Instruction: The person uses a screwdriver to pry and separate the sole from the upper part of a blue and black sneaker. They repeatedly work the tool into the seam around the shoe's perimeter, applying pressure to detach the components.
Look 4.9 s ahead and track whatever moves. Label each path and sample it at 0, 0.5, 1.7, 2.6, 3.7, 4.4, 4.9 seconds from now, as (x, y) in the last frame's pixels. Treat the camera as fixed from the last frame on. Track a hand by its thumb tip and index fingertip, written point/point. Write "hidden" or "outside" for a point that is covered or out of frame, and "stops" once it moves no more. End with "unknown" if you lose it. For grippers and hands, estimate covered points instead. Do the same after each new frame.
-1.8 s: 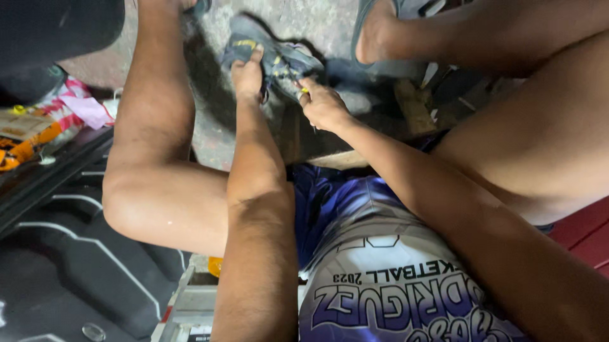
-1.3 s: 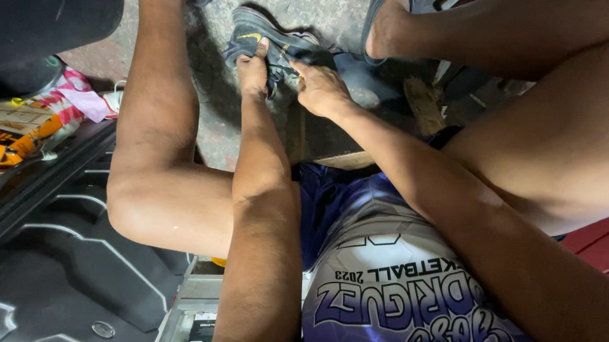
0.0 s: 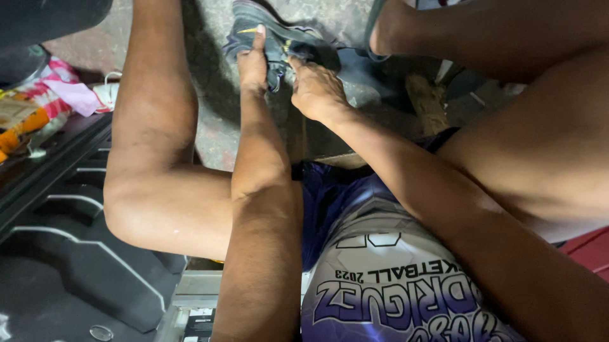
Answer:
blue and black sneaker: (279, 43) (283, 38) (289, 43) (287, 38) (288, 45) stops
left hand: (261, 28)/(263, 51) (262, 23)/(263, 51) (269, 24)/(278, 51) (272, 19)/(280, 48) (268, 28)/(271, 34) (277, 38)/(289, 53) (270, 33)/(284, 49)
right hand: (300, 84)/(294, 59) (299, 82)/(292, 53) (288, 63)/(285, 46) (286, 47)/(281, 38) (315, 77)/(304, 49) (305, 75)/(300, 47) (315, 82)/(305, 54)

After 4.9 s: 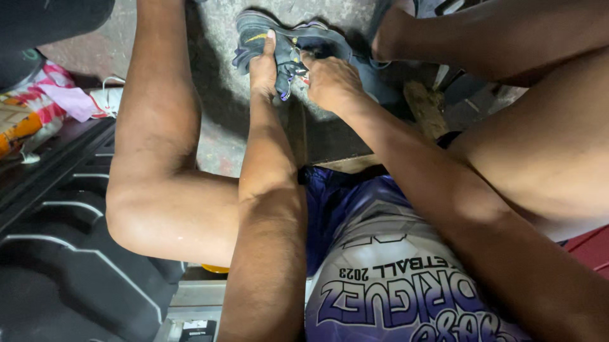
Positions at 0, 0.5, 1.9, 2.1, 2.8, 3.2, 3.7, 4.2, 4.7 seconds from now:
blue and black sneaker: (287, 49) (291, 53) (292, 45) (290, 45) (294, 43) (294, 42) (293, 46) (300, 56) (305, 54)
yellow-handled screwdriver: (304, 70) (303, 70) (311, 75) (308, 69) (304, 66) (299, 69) (302, 59) (311, 51) (318, 76)
left hand: (271, 33)/(283, 49) (274, 37)/(287, 56) (279, 32)/(286, 44) (275, 30)/(283, 48) (279, 30)/(289, 48) (279, 30)/(287, 52) (278, 31)/(288, 51) (286, 56)/(290, 73) (278, 40)/(291, 60)
right hand: (315, 82)/(305, 53) (310, 78)/(302, 53) (317, 84)/(308, 53) (316, 80)/(305, 53) (317, 73)/(306, 47) (300, 68)/(297, 48) (314, 70)/(303, 42) (303, 59)/(301, 39) (322, 89)/(314, 59)

